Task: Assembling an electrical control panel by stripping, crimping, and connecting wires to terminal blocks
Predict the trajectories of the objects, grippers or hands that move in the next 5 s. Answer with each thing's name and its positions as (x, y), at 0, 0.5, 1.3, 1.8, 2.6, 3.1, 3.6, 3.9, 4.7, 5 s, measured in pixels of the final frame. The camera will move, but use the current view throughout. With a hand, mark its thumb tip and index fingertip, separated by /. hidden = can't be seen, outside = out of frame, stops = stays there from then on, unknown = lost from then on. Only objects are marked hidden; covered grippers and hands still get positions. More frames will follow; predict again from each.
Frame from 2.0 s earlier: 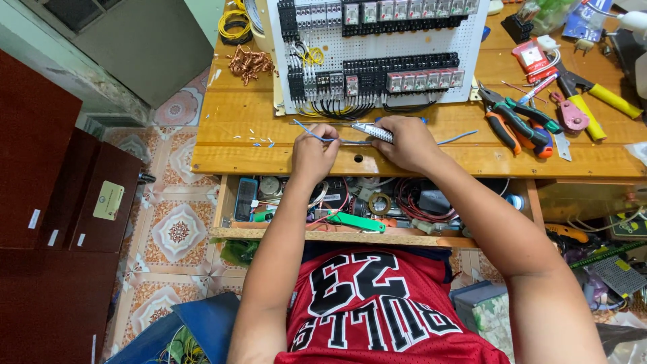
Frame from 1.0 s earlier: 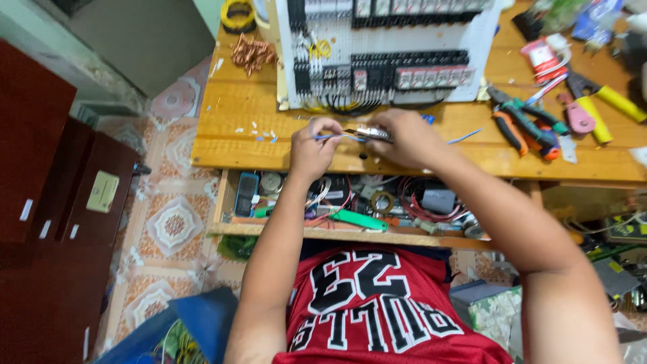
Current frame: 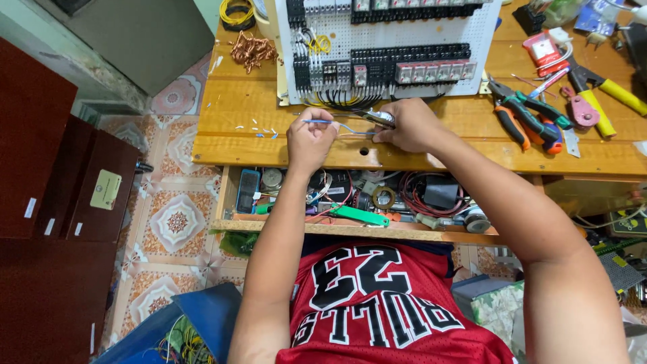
silver utility knife: (384, 120) (379, 120) (384, 121) (376, 132) hidden hidden (355, 132) (357, 132) (353, 135) hidden
long blue insulated wire: (364, 133) (369, 133) (370, 139) (359, 140) (353, 137) (348, 137) stops
left hand: (335, 127)/(331, 121) (333, 118)/(307, 89) (345, 141)/(344, 138) (344, 143)/(343, 139) (339, 139)/(341, 135) (339, 139)/(340, 136) (339, 141)/(340, 138) (339, 140)/(340, 136) stops
right hand: (376, 140)/(381, 130) (373, 139)/(380, 134) (376, 130)/(366, 106) (368, 137)/(363, 131) (363, 139)/(361, 135) (355, 141)/(354, 137) (361, 135)/(356, 134) stops

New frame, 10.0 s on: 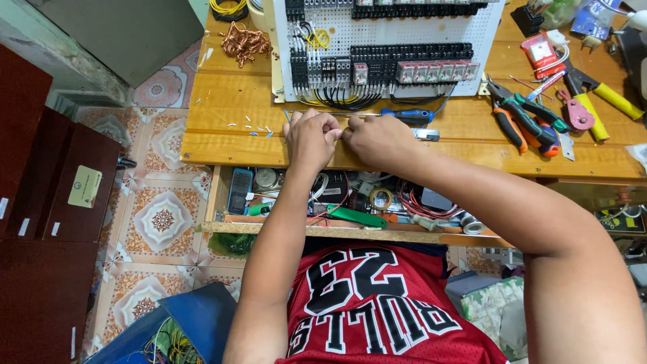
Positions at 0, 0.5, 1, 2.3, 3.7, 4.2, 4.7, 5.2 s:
long blue insulated wire: (343, 132) (344, 134) (345, 134) (351, 137) (402, 135) (393, 201) (380, 199) (414, 149)
left hand: (337, 134)/(336, 133) (339, 133)/(336, 133) (338, 133)/(336, 132) (339, 134)/(336, 132) (342, 124)/(342, 129) (375, 166)/(367, 170) (373, 176)/(360, 195) (377, 197)/(361, 214)
right hand: (356, 141)/(358, 139) (361, 141)/(358, 139) (361, 140)/(361, 139) (366, 140)/(373, 137) (393, 156)/(390, 150) (369, 170)/(366, 166) (380, 166)/(382, 163) (421, 137)/(426, 133)

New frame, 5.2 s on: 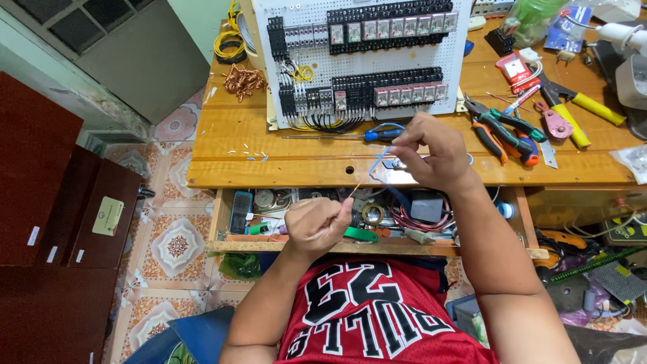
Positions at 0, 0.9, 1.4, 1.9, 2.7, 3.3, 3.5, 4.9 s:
long blue insulated wire: (382, 158) (403, 125) (399, 133) (348, 144) (249, 165) (328, 170) (368, 174) (424, 201)
left hand: (351, 202)/(339, 219) (341, 290)/(398, 326) (335, 159)/(331, 161) (284, 175)/(285, 184) (204, 197)/(221, 205) (280, 184)/(282, 193) (294, 189)/(289, 196) (323, 200)/(296, 216)
right hand: (389, 147)/(394, 143) (412, 111)/(411, 113) (395, 135)/(407, 127) (559, 59)/(562, 80) (241, 120)/(234, 105) (343, 166)/(342, 167) (389, 170)/(385, 171) (566, 162)/(548, 175)

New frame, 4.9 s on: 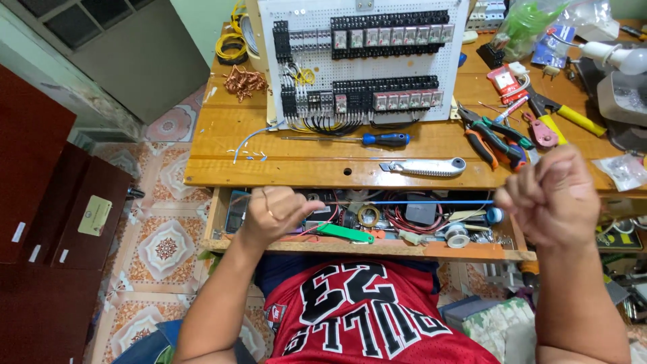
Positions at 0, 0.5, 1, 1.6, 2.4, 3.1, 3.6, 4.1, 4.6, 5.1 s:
long blue insulated wire: (425, 202) (443, 198) (355, 204) (344, 221) (362, 172) (368, 140) (369, 130) (379, 118) (367, 107) (369, 116)
left hand: (324, 201)/(296, 216) (335, 209)/(321, 217) (346, 196)/(312, 200) (313, 196)/(279, 199) (320, 178)/(295, 180) (360, 142)/(362, 138) (359, 145)/(365, 146) (355, 144)/(364, 145) (357, 156)/(362, 153) (357, 162)/(368, 161)
right hand: (560, 167)/(543, 179) (617, 149)/(587, 164) (378, 217)/(357, 224) (355, 230)/(367, 249) (375, 178)/(374, 173) (377, 142)/(374, 129) (368, 138)/(368, 137) (365, 144)/(365, 136) (367, 148)/(363, 144) (369, 154)/(367, 155)

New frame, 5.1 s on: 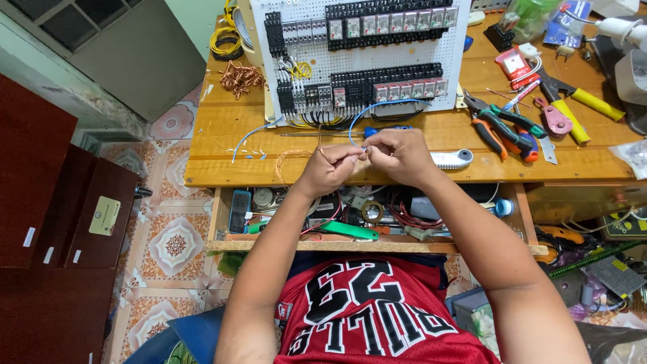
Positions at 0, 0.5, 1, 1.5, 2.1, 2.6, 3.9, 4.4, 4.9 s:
long blue insulated wire: (366, 108) (360, 116) (357, 113) (358, 111) (359, 116) (364, 114) (362, 114) (389, 129) (359, 136)
left hand: (355, 157)/(366, 156) (359, 154)/(363, 153) (360, 146)/(361, 152) (353, 147)/(354, 150) (362, 158)/(368, 159) (352, 149)/(360, 151) (355, 146)/(362, 147) (384, 158)/(368, 160) (359, 149)/(356, 148)
right hand: (367, 148)/(366, 149) (362, 149)/(357, 144) (361, 148)/(361, 147) (357, 147)/(364, 147) (367, 147)/(364, 151) (365, 145)/(360, 137) (360, 141)/(355, 138) (401, 105)/(394, 112) (353, 105)/(346, 107)

